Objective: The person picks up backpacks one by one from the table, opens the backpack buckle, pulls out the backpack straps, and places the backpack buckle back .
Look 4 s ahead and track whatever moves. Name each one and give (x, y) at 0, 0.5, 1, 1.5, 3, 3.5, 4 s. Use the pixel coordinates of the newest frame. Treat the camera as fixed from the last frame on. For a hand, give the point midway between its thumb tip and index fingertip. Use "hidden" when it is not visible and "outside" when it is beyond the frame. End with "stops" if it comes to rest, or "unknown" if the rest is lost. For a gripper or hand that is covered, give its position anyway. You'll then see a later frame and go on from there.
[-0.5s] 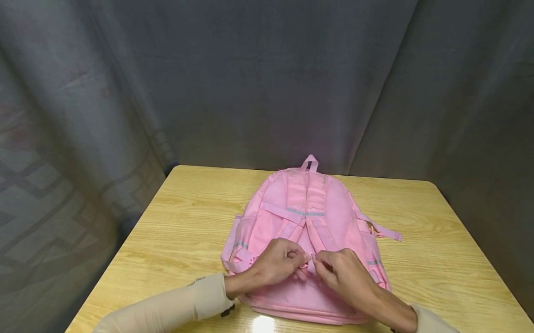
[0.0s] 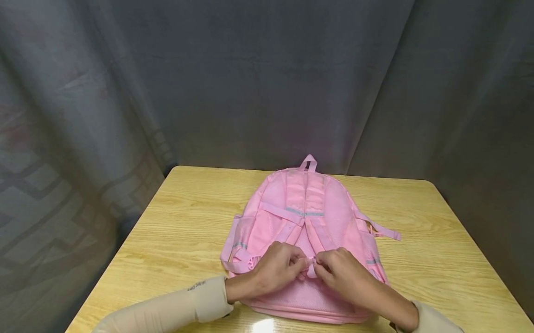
right hand: (324, 274) (320, 273) (322, 270) (321, 269) (320, 253) (315, 263) (322, 265)

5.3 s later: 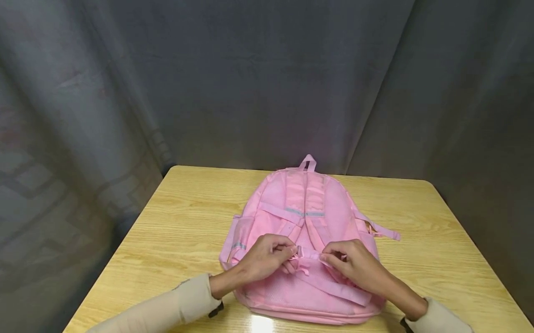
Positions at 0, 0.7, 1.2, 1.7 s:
left hand: (302, 256) (299, 253) (297, 253) (292, 246)

